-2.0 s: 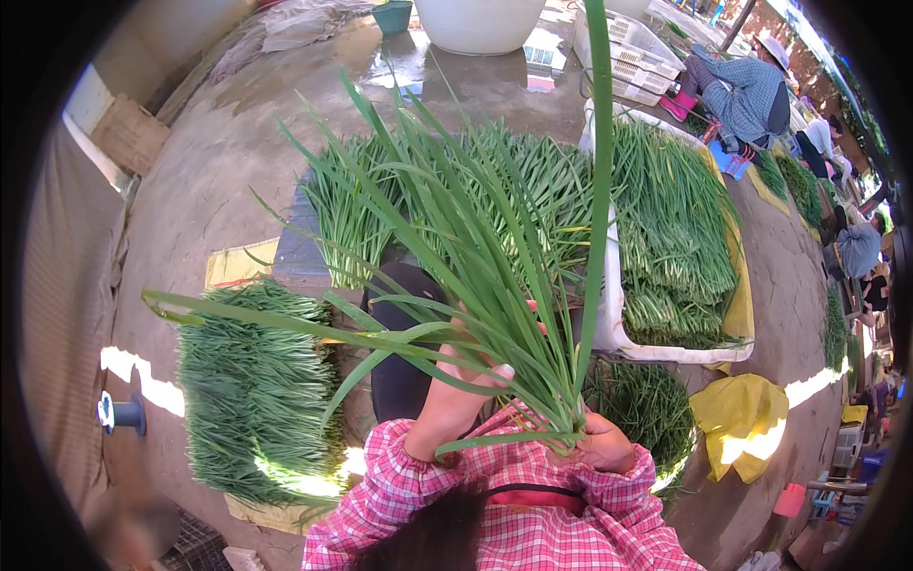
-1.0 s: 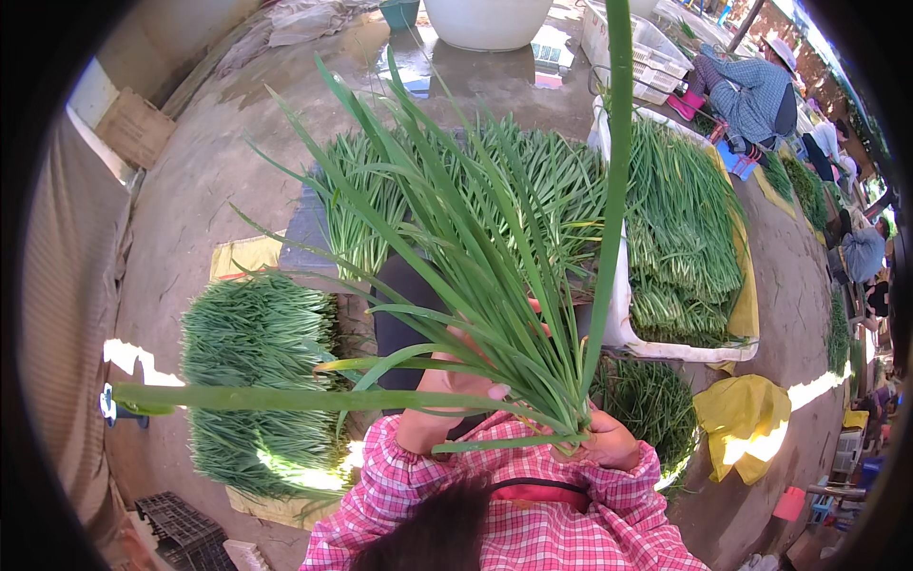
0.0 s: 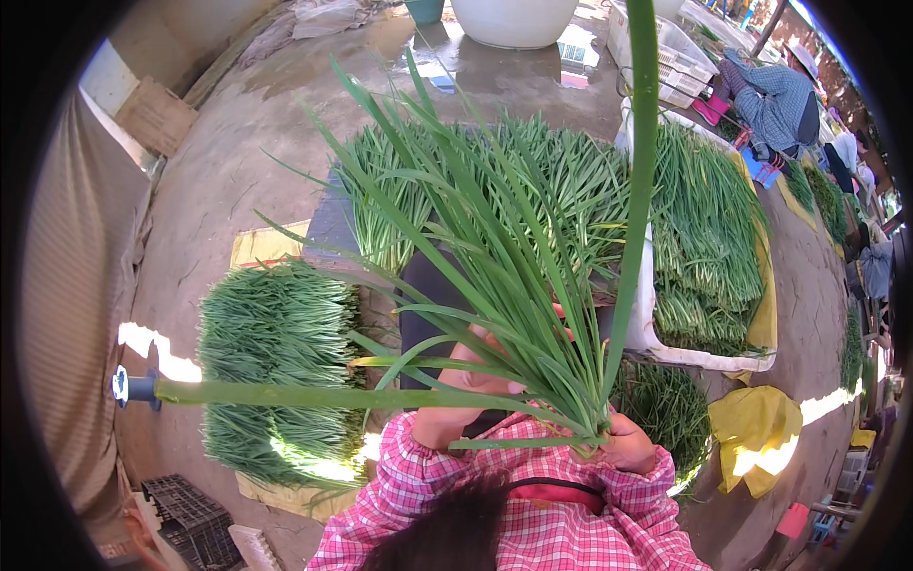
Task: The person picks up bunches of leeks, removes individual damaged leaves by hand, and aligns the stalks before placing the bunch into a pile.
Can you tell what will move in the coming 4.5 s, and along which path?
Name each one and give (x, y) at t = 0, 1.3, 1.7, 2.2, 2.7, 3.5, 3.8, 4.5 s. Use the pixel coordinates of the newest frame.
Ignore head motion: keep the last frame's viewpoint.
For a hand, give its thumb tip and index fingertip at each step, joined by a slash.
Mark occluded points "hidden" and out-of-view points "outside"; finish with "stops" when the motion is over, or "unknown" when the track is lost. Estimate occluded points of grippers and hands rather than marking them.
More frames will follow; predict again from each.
bunch of green leeks: (514, 314) (510, 317) (502, 312) (494, 318) (470, 304) (456, 320) (447, 312) (470, 297)
yellow-tipped damaged leek leaf: hidden hidden (603, 366) (606, 373) (600, 373) (602, 378) (603, 377) (590, 382)
left hand: (514, 383)/(509, 312) (523, 370)/(527, 302) (508, 361)/(500, 319) (525, 370)/(524, 295) (519, 382)/(517, 279) (502, 395)/(502, 286) (503, 367)/(486, 284) (504, 332)/(536, 329)
right hand: (600, 434)/(569, 433) (603, 438)/(563, 429) (597, 437)/(561, 429) (594, 438)/(556, 425) (582, 436)/(548, 425) (564, 445)/(539, 428) (557, 444)/(539, 419) (549, 448)/(524, 437)

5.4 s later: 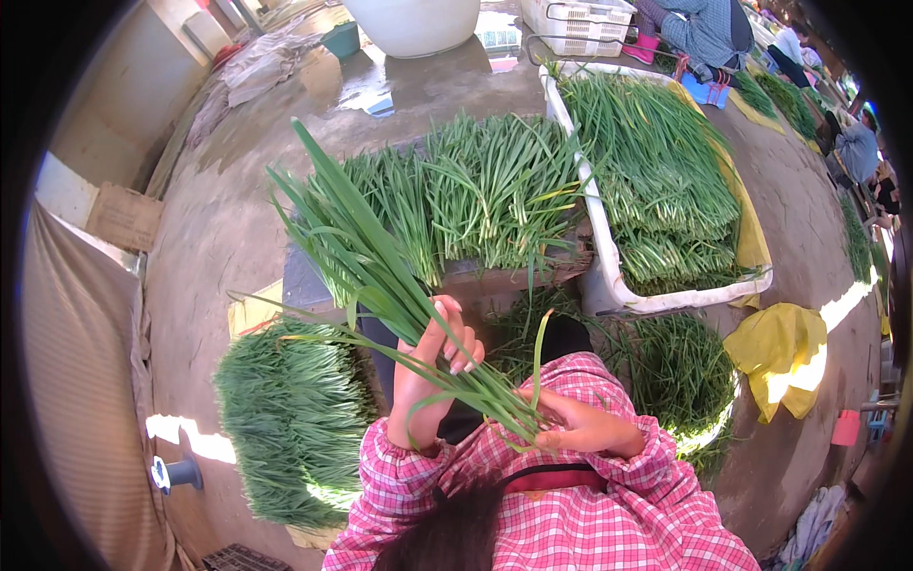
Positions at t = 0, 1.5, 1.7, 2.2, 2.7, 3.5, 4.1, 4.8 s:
bunch of green leeks: (414, 317) (411, 313) (406, 311) (413, 318) (415, 315) (391, 346) (361, 356) (364, 375)
yellow-tipped damaged leek leaf: (538, 357) (528, 402) (545, 399) (546, 383) (547, 388) (612, 349) (524, 354) (514, 324)
left hand: (442, 308)/(457, 307) (465, 322)/(477, 328) (461, 325)/(474, 332) (455, 333)/(469, 303) (469, 352)/(485, 329) (390, 330)/(411, 343) (362, 343)/(382, 358) (328, 357)/(355, 362)
right hand: (534, 438)/(509, 396) (508, 413)/(511, 388) (512, 407)/(519, 389) (517, 395)/(525, 377) (514, 396)/(523, 379) (585, 354)/(561, 368) (518, 376)/(522, 371) (493, 351)/(486, 355)

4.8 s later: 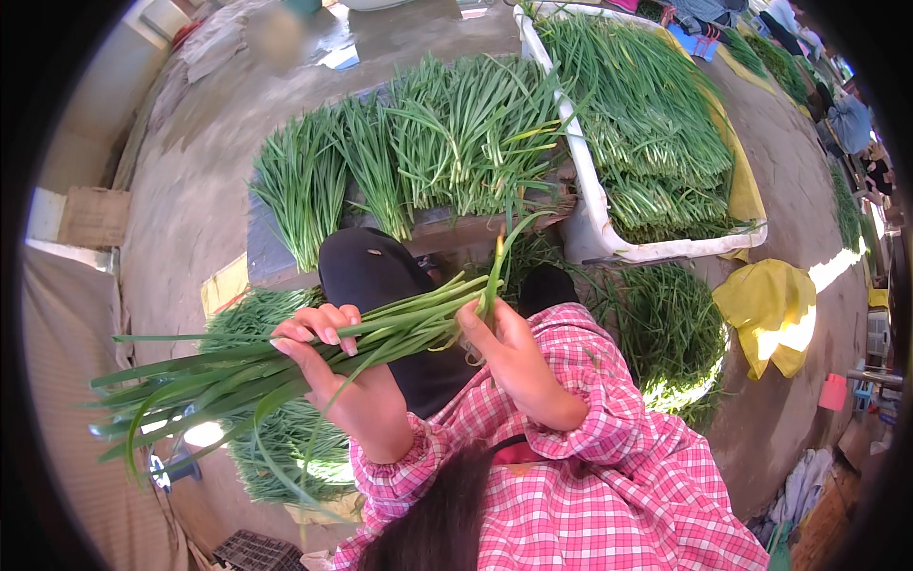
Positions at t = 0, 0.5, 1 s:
yellow-tipped damaged leek leaf: (494, 278) (522, 264) (491, 303)
left hand: (274, 341)/(306, 342) (233, 354)/(254, 357) (241, 350)/(262, 352)
right hand: (471, 311)/(463, 316) (499, 293)/(472, 294) (511, 324)/(518, 345)

